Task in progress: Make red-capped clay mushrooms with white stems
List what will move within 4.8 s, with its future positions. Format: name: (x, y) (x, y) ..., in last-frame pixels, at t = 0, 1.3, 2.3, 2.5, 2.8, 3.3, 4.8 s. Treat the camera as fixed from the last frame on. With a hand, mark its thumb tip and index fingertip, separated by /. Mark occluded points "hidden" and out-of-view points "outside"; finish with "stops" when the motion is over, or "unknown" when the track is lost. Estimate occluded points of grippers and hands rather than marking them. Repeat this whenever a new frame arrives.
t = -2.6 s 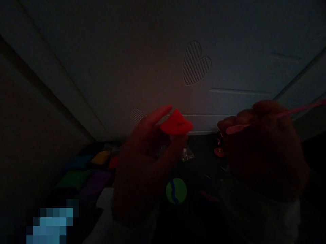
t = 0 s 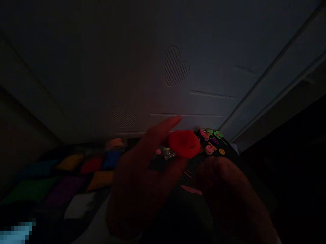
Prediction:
red-capped clay mushroom: (184, 144) (199, 152) (184, 141) (183, 142) (185, 145) (186, 146) (171, 133)
tiny dark clay strip: hidden (208, 150) (188, 137) (188, 138) (193, 141) (191, 143) (174, 130)
left hand: (178, 151)/(179, 120) (190, 160)/(199, 134) (193, 151)/(188, 128) (192, 156)/(187, 131) (199, 163)/(189, 130) (197, 169)/(192, 136) (178, 140)/(173, 122)
right hand: (219, 166)/(213, 173) (208, 157)/(209, 160) (212, 163)/(209, 159) (209, 167)/(207, 162) (204, 168)/(201, 162) (221, 162)/(217, 154) (188, 180)/(188, 176)

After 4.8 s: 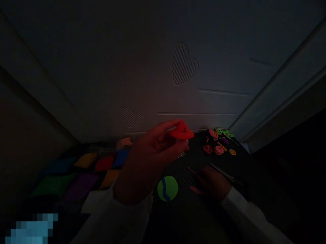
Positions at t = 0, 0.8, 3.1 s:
red-capped clay mushroom: (182, 133) (185, 136) (204, 149)
tiny dark clay strip: (184, 129) (190, 133) (212, 149)
left hand: (190, 140)/(183, 122) (193, 146)/(188, 122) (197, 165)/(211, 134)

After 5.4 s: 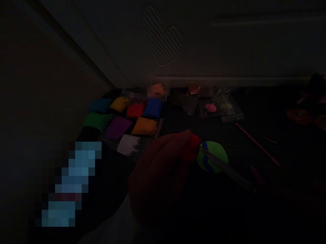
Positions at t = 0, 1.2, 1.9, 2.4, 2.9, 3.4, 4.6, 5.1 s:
red-capped clay mushroom: (191, 148) (186, 144) (182, 143) (183, 142) (181, 136) hidden hidden hidden
thin pink sculpting tool: (257, 144) (257, 144) (257, 144) (257, 144) (257, 144) outside hidden hidden
black-handled scissors: hidden hidden (307, 171) (314, 193) (320, 201) stops
left hand: (184, 155)/(195, 132) (185, 152)/(186, 131) (183, 152)/(180, 129) (185, 148)/(181, 128) (189, 144)/(180, 125) unknown

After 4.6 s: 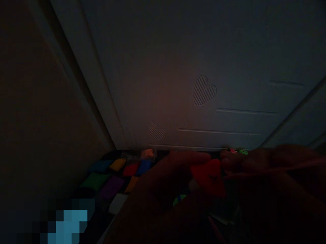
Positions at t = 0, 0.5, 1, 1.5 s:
red-capped clay mushroom: (208, 178) (207, 174) (206, 171) (206, 167)
thin pink sculpting tool: (278, 169) (277, 167) (277, 164) (277, 162)

